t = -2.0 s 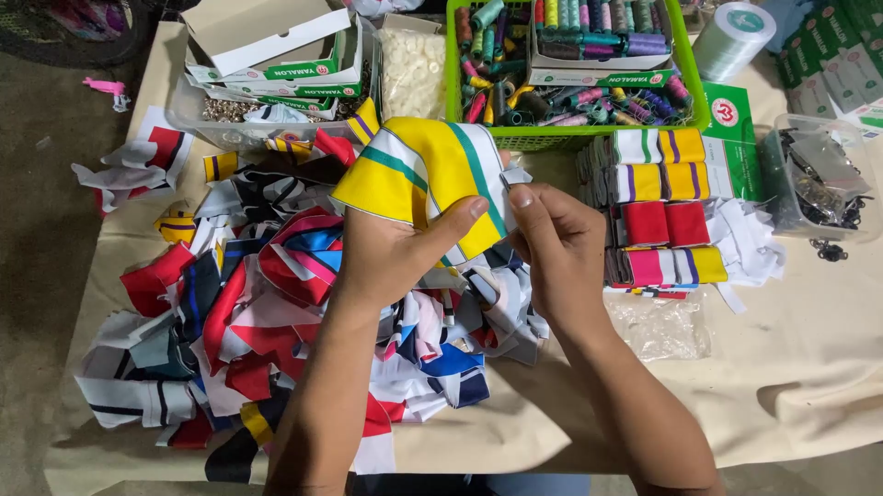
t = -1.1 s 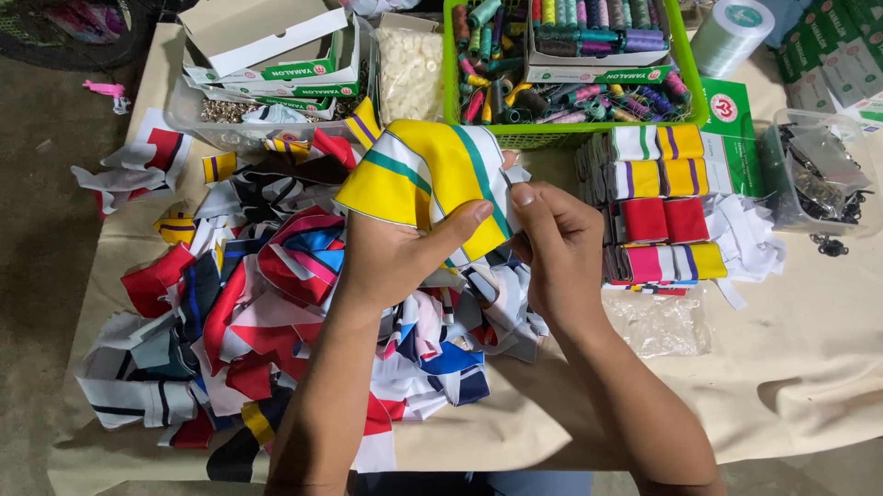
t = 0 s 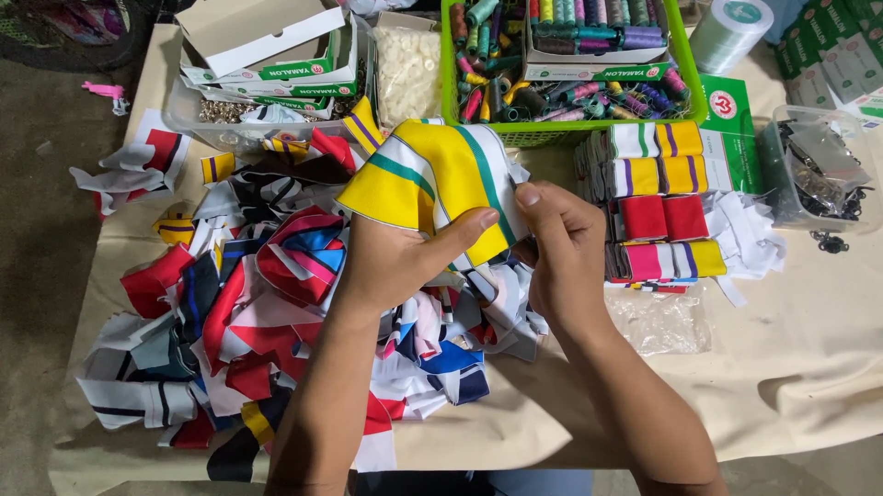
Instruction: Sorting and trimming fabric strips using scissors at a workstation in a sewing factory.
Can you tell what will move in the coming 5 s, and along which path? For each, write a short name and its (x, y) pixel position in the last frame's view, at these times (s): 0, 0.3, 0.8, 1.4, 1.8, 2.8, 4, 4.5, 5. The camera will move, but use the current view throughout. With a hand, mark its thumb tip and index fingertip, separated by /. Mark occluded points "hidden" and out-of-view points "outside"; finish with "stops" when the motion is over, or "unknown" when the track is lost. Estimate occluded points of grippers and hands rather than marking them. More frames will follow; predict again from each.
yellow, white and teal striped fabric strip: (436, 182) (437, 183) (440, 184) (445, 186) (450, 190) (453, 192) (457, 195) (460, 196) (452, 186)
black thread snips with blue handle: (520, 211) (524, 214) (524, 210) (531, 215) (532, 215) (536, 222) (538, 225) (543, 227) (544, 193)
left hand: (487, 217)/(457, 151) (487, 218)/(457, 152) (491, 219)/(461, 152) (496, 222)/(469, 156) (502, 223)/(480, 158) (501, 231)/(480, 173) (508, 234)/(490, 172) (511, 238)/(498, 177) (502, 224)/(474, 149)
right hand: (524, 190)/(504, 208) (529, 192)/(505, 219) (528, 189)/(505, 206) (536, 189)/(511, 212) (535, 187)/(512, 214) (539, 183)/(502, 194) (539, 184)/(501, 196) (545, 183)/(508, 194) (560, 183)/(510, 174)

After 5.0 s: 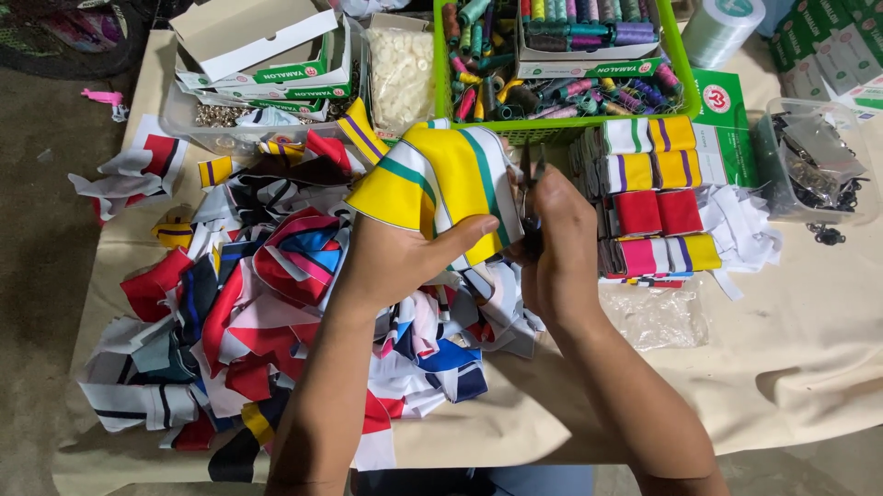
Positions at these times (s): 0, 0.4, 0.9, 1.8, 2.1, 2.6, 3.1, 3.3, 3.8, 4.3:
yellow, white and teal striped fabric strip: (440, 185) (436, 166) (492, 213) (467, 198) (447, 178) (413, 164) (417, 166) stops
black thread snips with blue handle: (531, 190) (593, 170) (587, 171) (562, 201) (558, 191) (512, 200) (496, 193) stops
left hand: (490, 221)/(461, 147) (355, 127)/(354, 72) (428, 149)/(510, 169) (479, 196)/(480, 160) (495, 184)/(462, 154) (472, 174)/(423, 129) (465, 192)/(436, 135) (469, 194)/(448, 137) (473, 200)/(448, 152) (476, 201)/(446, 146)
right hand: (545, 179)/(499, 172) (524, 202)/(529, 194) (509, 197)/(504, 174) (506, 209)/(515, 214) (506, 189)/(517, 194) (516, 181)/(495, 224) (506, 193)/(486, 218) (500, 189)/(485, 220) (502, 186)/(497, 234) (503, 187)/(501, 238)

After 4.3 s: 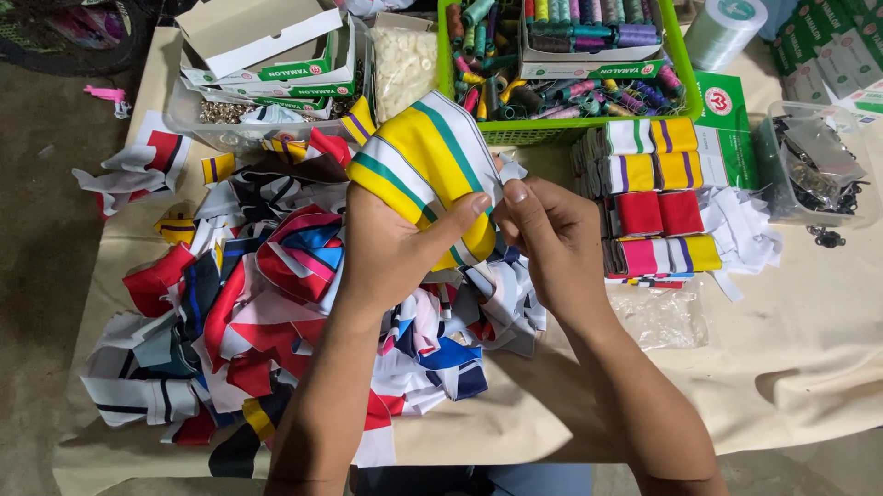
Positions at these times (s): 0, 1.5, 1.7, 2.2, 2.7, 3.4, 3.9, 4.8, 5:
yellow, white and teal striped fabric strip: (429, 169) (438, 174) (439, 174) (442, 174) (444, 176) (449, 178) (456, 180) (465, 186) (469, 187)
black thread snips with blue handle: (502, 197) (509, 202) (511, 207) (516, 210) (518, 210) (523, 209) (526, 209) (534, 216) (537, 219)
left hand: (483, 201)/(453, 146) (493, 218)/(462, 156) (498, 220)/(469, 155) (500, 222)/(472, 159) (502, 222)/(481, 162) (504, 230)/(480, 169) (513, 235)/(490, 168) (515, 238)/(493, 166) (514, 238)/(493, 178)
right hand: (510, 187)/(507, 238) (516, 186)/(512, 238) (519, 187)/(511, 237) (525, 187)/(513, 234) (526, 187)/(521, 239) (530, 187)/(534, 239) (533, 184)/(530, 237) (537, 181)/(515, 216) (538, 181)/(516, 215)

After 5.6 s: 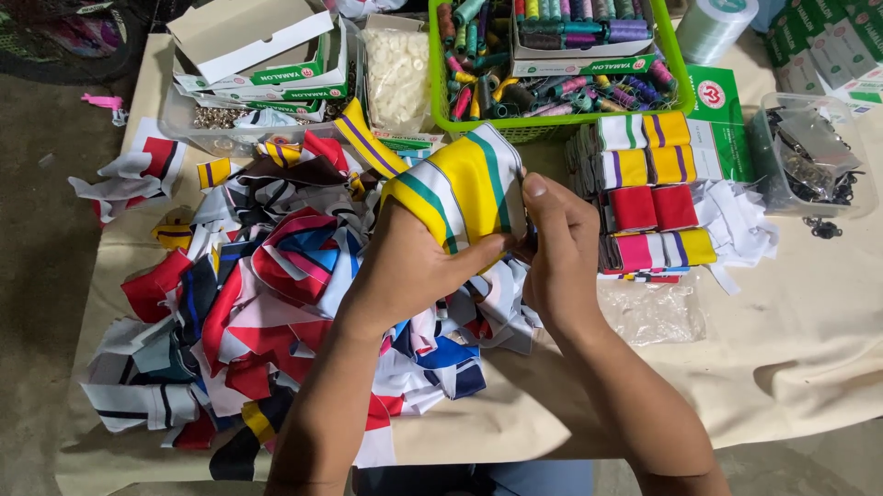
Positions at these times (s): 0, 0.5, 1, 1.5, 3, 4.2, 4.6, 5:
yellow, white and teal striped fabric strip: (458, 187) (460, 189) (463, 191) (464, 193) (474, 198) (479, 200) stops
black thread snips with blue handle: (528, 218) (531, 218) (534, 219) (536, 218) (544, 219) (548, 217) stops
left hand: (505, 236)/(486, 175) (506, 236)/(485, 175) (505, 241)/(478, 180) (504, 246)/(474, 178) (516, 258)/(474, 202) (522, 260)/(477, 222) (521, 257)/(490, 206) (516, 265)/(486, 217)
right hand: (530, 179)/(522, 224) (533, 179)/(534, 227) (533, 174)/(520, 217) (538, 175)/(519, 214) (544, 174)/(529, 212) (550, 173)/(528, 204) stops

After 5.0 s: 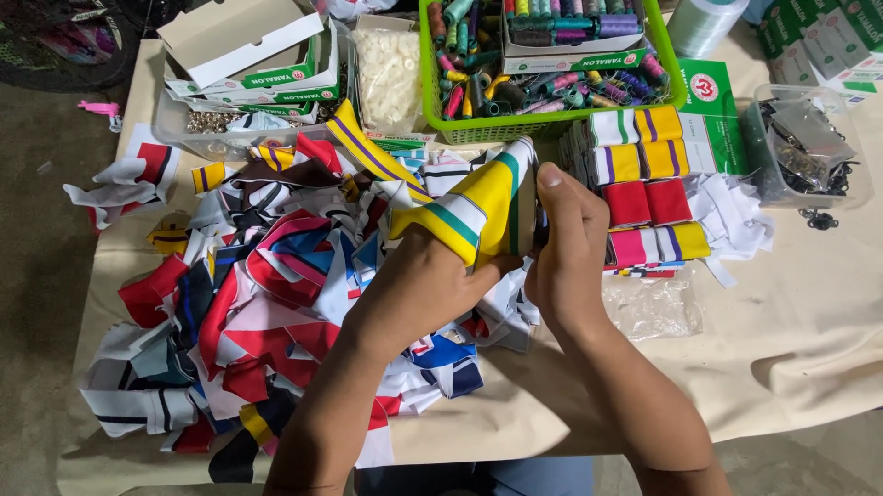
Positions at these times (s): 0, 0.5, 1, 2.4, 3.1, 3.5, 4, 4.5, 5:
yellow, white and teal striped fabric strip: (475, 203) (475, 203) (477, 203) (432, 204) (410, 183) (416, 176) (449, 199) (444, 214) (412, 182)
black thread snips with blue handle: (541, 215) (538, 212) (539, 211) (601, 167) (536, 214) (514, 185) (538, 152) (517, 173) (504, 152)
left hand: (508, 264)/(478, 217) (497, 263)/(469, 225) (492, 256)/(476, 217) (483, 260)/(477, 139) (406, 145)/(386, 114) (440, 170)/(425, 142) (437, 178)/(442, 147) (447, 159)/(452, 160) (454, 167)/(421, 138)
right hand: (544, 169)/(523, 202) (541, 169)/(528, 208) (545, 170)/(541, 218) (553, 162)/(548, 170) (491, 232)/(477, 208) (471, 198)/(466, 190) (494, 180)/(494, 178) (480, 192)/(479, 200) (485, 165)/(477, 188)

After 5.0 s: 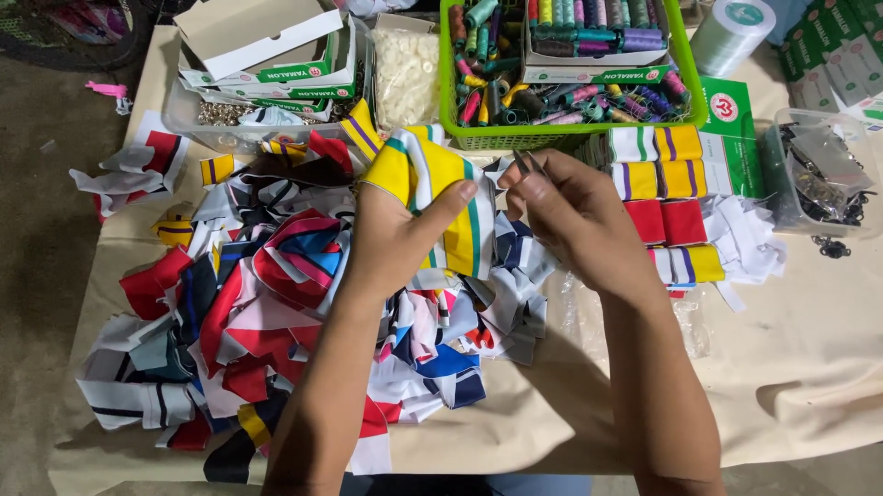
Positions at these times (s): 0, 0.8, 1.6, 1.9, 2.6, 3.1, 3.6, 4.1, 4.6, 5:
yellow, white and teal striped fabric strip: (433, 193) (398, 173) (414, 177) (418, 179) (421, 184) (423, 186) (400, 178) (417, 174) (440, 186) (439, 186)
black thread snips with blue handle: (531, 169) (510, 187) (499, 196) (500, 196) (503, 196) (504, 197) (499, 190) (501, 194) (513, 200) (514, 203)
left hand: (480, 182)/(444, 148) (450, 180)/(384, 115) (479, 202)/(434, 148) (480, 204)/(438, 151) (490, 213)/(450, 157) (482, 207)/(426, 143) (455, 182)/(401, 137) (476, 198)/(438, 150) (504, 213)/(476, 172) (503, 214)/(478, 174)
right hand: (511, 182)/(501, 204) (527, 176)/(504, 230) (513, 187)/(497, 235) (513, 190)/(500, 235) (515, 189)/(499, 236) (516, 191)/(511, 240) (518, 182)/(479, 210) (518, 183)/(506, 238) (525, 185)/(508, 234) (526, 187)/(512, 240)

